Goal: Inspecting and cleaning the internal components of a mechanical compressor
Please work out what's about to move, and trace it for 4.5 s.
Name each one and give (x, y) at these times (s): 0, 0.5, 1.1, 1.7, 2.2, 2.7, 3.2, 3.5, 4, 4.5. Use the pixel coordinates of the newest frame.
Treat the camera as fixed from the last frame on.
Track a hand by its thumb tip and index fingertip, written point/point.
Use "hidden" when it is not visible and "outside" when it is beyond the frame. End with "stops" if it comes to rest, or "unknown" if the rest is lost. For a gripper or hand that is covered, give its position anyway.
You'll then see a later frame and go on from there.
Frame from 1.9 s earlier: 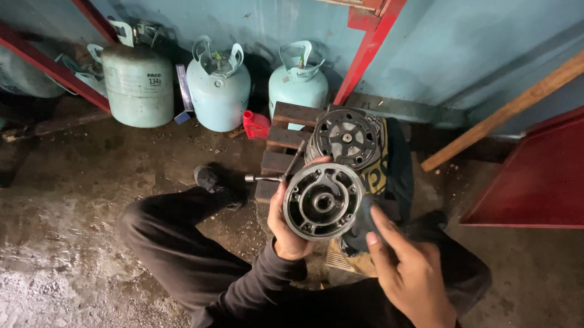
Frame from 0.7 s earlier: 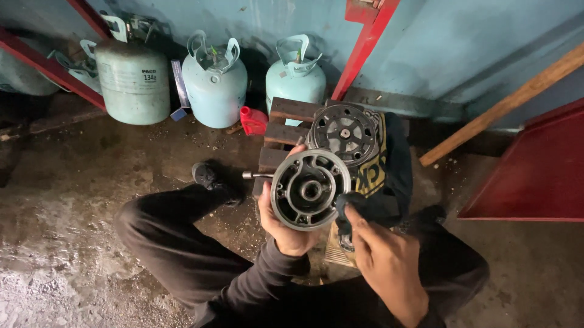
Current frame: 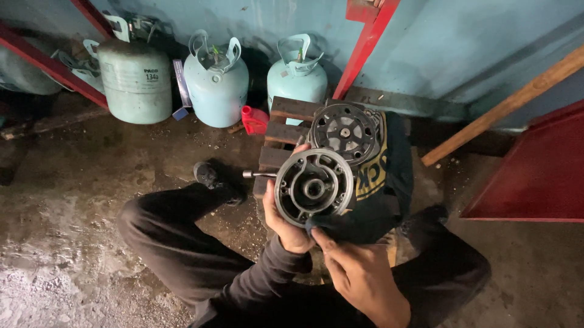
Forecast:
round metal compressor end cover: (314, 189) (320, 189) (322, 195) (326, 202) (323, 201) (322, 201) (292, 184) (313, 190) (343, 189) (333, 209)
dark cloth with yellow lettering: (378, 185) (381, 186) (381, 180) (389, 170) (388, 169) (384, 174) (384, 181) (384, 170) (398, 163) (386, 175)
left hand: (277, 183)/(314, 151) (278, 185)/(313, 150) (281, 189)/(315, 155) (295, 195)/(325, 165) (288, 195)/(326, 162) (285, 200)/(319, 161) (268, 192)/(309, 155) (264, 188)/(310, 153) (303, 174)/(323, 153) (328, 226)/(332, 154)
right hand: (328, 254)/(312, 232) (316, 250)/(297, 222) (351, 244)/(338, 224) (341, 210)/(327, 181) (355, 202)/(344, 167) (359, 218)/(360, 188) (411, 195)/(420, 167) (374, 191)/(373, 162) (372, 202)/(370, 165) (347, 235)/(350, 215)

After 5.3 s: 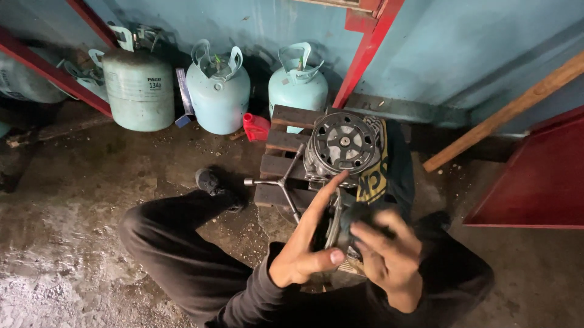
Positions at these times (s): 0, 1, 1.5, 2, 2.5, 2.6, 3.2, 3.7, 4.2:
round metal compressor end cover: (337, 226) (312, 204) (310, 203) (313, 203) (304, 208) (302, 207) (305, 207) (328, 203) (315, 214)
left hand: (338, 260)/(347, 176) (280, 203)/(331, 158) (268, 185)/(334, 162) (270, 196)/(317, 169) (258, 203)/(298, 173) (256, 199)/(298, 174) (266, 185)/(327, 172) (282, 188)/(316, 178) (298, 198)/(304, 178)
right hand: (356, 237)/(354, 227) (319, 247)/(321, 226) (343, 250)/(346, 238) (341, 239)/(350, 214) (343, 255)/(330, 247) (347, 242)/(345, 235) (360, 237)/(368, 218) (363, 239)/(377, 209) (353, 250)/(351, 228)

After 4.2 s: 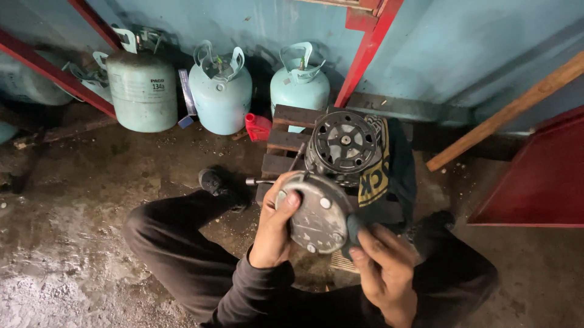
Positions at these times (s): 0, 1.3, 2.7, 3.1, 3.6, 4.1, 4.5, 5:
round metal compressor end cover: (315, 213) (306, 186) (403, 230) (400, 232) (398, 234) (401, 239) (408, 245) (410, 221)
dark cloth with yellow lettering: (388, 182) (383, 185) (387, 203) stops
left hand: (297, 197)/(304, 177) (261, 181)/(283, 156) (366, 265)/(365, 253) (365, 268)/(374, 259) (369, 264)/(375, 264) (369, 266)/(376, 266) (367, 267)/(377, 266) (368, 247)/(376, 236)
right hand: (353, 250)/(352, 227) (377, 192)/(389, 173) (385, 254)/(378, 176) (372, 259)/(374, 176) (362, 265)/(371, 177) (364, 282)/(379, 187) (372, 281)/(388, 184) (381, 270)/(398, 169)

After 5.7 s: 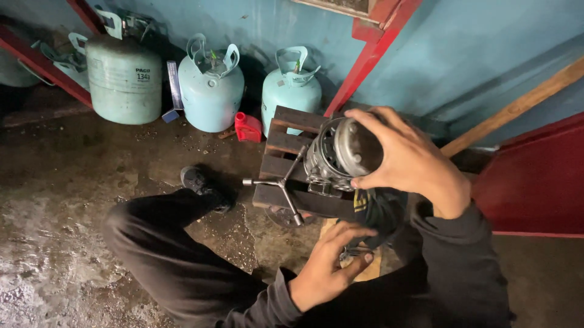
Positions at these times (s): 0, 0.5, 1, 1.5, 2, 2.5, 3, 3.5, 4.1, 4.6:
round metal compressor end cover: (358, 147) (352, 148) (349, 149) (348, 153) (348, 153) (348, 153) (348, 154) (348, 155) (357, 150) (356, 150)
left hand: (369, 261)/(375, 235) (365, 258)/(371, 236) (362, 257)/(368, 234) (362, 257)/(369, 236) (361, 257)/(367, 236) (362, 256)/(368, 235) (363, 256)/(368, 236) (337, 206)/(339, 186) (355, 191)/(345, 117) (350, 195)/(352, 116)
right hand: (360, 190)/(349, 113) (360, 191)/(340, 119) (361, 192)/(338, 122) (361, 196)/(335, 123) (363, 196)/(334, 124) (358, 197)/(336, 124) (357, 196)/(337, 124) (360, 194)/(339, 122) (350, 198)/(372, 125) (347, 191)/(373, 125)

